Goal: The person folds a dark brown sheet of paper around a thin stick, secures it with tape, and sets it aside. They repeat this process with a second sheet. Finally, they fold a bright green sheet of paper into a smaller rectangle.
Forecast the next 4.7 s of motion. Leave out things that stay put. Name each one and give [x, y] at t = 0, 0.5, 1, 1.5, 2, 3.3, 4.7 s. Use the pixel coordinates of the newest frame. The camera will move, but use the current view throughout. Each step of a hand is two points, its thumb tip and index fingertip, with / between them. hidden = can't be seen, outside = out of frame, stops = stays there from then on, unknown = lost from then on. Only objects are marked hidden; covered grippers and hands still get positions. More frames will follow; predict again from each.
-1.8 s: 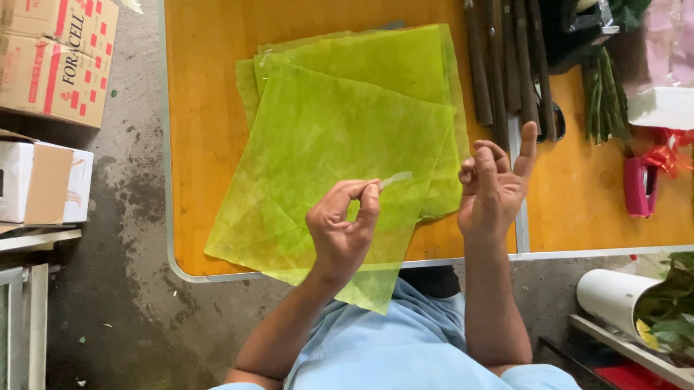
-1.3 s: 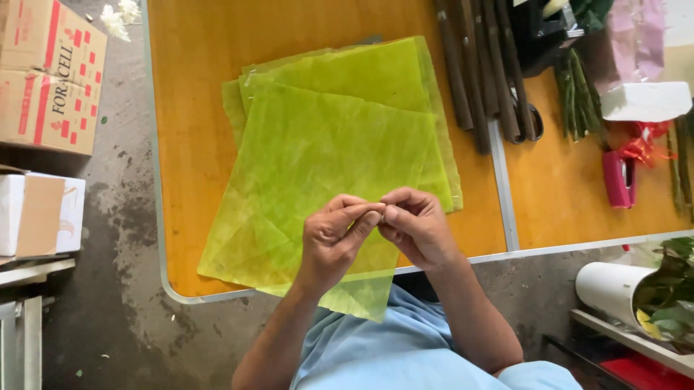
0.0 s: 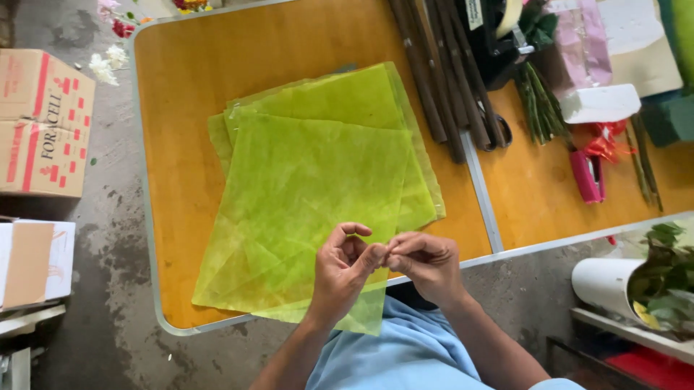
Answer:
bright green paper sheet: [307, 211] [307, 211] [307, 211] [311, 208] [328, 221] [345, 178] [344, 177]
left hand: [383, 248]/[369, 234] [345, 240]/[344, 234] [222, 257]/[190, 250] [216, 250]/[208, 251] [231, 284]/[242, 281] [266, 224]/[267, 215] [350, 214]/[336, 180]
right hand: [381, 261]/[387, 251] [496, 252]/[495, 261] [503, 248]/[503, 246] [378, 315]/[367, 301] [404, 285]/[396, 277] [410, 140]/[416, 155] [362, 223]/[347, 198]

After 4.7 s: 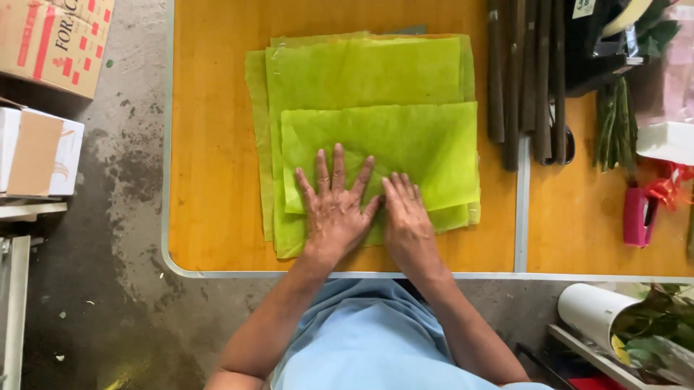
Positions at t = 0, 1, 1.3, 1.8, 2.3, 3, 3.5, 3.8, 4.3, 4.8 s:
bright green paper sheet: [382, 155] [386, 158] [386, 157] [383, 162] [366, 169] [379, 172] [382, 146] stops
left hand: [380, 197]/[375, 157] [364, 200]/[350, 157] [362, 200]/[348, 158] [357, 196]/[374, 186] [334, 225]/[347, 213] [315, 208]/[328, 198] [335, 178]/[322, 175] [336, 175]/[318, 153] [334, 178]/[316, 142] [388, 170]/[370, 122]
right hand: [391, 210]/[383, 180] [396, 216]/[400, 188] [418, 215]/[398, 199] [440, 220]/[435, 211] [386, 263]/[370, 243] [420, 228]/[410, 202] [421, 157]/[422, 175] [422, 153]/[424, 169] [419, 150]/[423, 165] [418, 147]/[426, 152]

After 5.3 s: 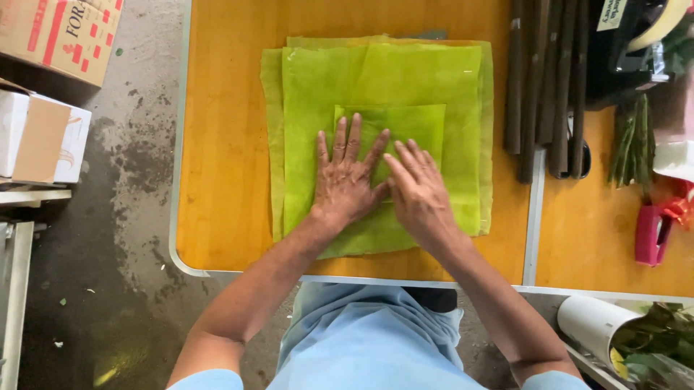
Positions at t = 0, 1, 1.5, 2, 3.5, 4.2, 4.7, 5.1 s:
bright green paper sheet: [390, 146] [391, 154] [392, 158] [391, 157] [381, 169] stops
left hand: [397, 181]/[388, 132] [383, 173]/[360, 121] [380, 217]/[381, 157] [337, 127]/[340, 119] [368, 234]/[352, 184] [347, 207]/[348, 201] [342, 207]/[354, 204] [342, 207]/[350, 208]
right hand: [388, 182]/[384, 156] [397, 203]/[390, 195] [411, 196]/[404, 189] [447, 159]/[488, 101] [399, 204]/[392, 201] [405, 204]/[397, 202] [414, 204]/[402, 203] [414, 209]/[407, 209]

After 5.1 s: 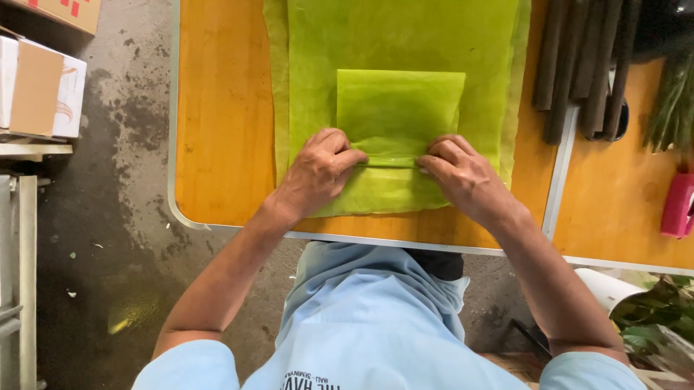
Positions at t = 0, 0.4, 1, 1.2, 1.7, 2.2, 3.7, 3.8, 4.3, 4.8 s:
left hand: [351, 160]/[360, 161] [357, 165]/[355, 161] [359, 160]/[350, 162] [356, 156]/[346, 159] [354, 153]/[350, 151] [352, 154]/[355, 159] [361, 142]/[360, 137] [357, 141]/[356, 132] [360, 145]/[359, 147] [362, 140]/[357, 142]
right hand: [429, 163]/[421, 164] [423, 168]/[427, 165] [419, 164]/[429, 167] [418, 162]/[429, 169] [428, 157]/[442, 160] [442, 156]/[440, 151] [425, 145]/[426, 148] [427, 142]/[424, 145] [426, 139]/[419, 144] [417, 141]/[419, 144]

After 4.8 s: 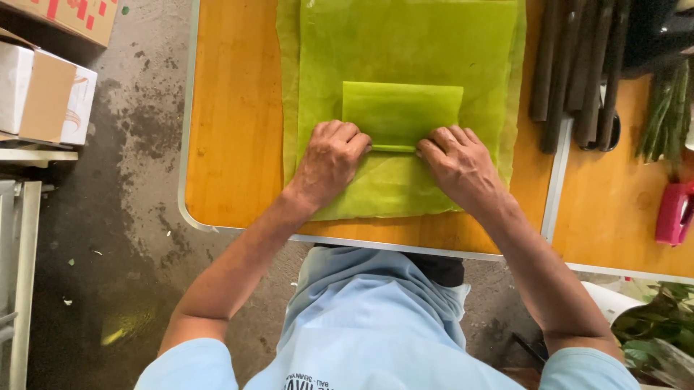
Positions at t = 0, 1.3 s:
left hand: [367, 146]/[362, 149] [371, 155]/[381, 155]
right hand: [420, 148]/[422, 151] [420, 162]/[421, 162]

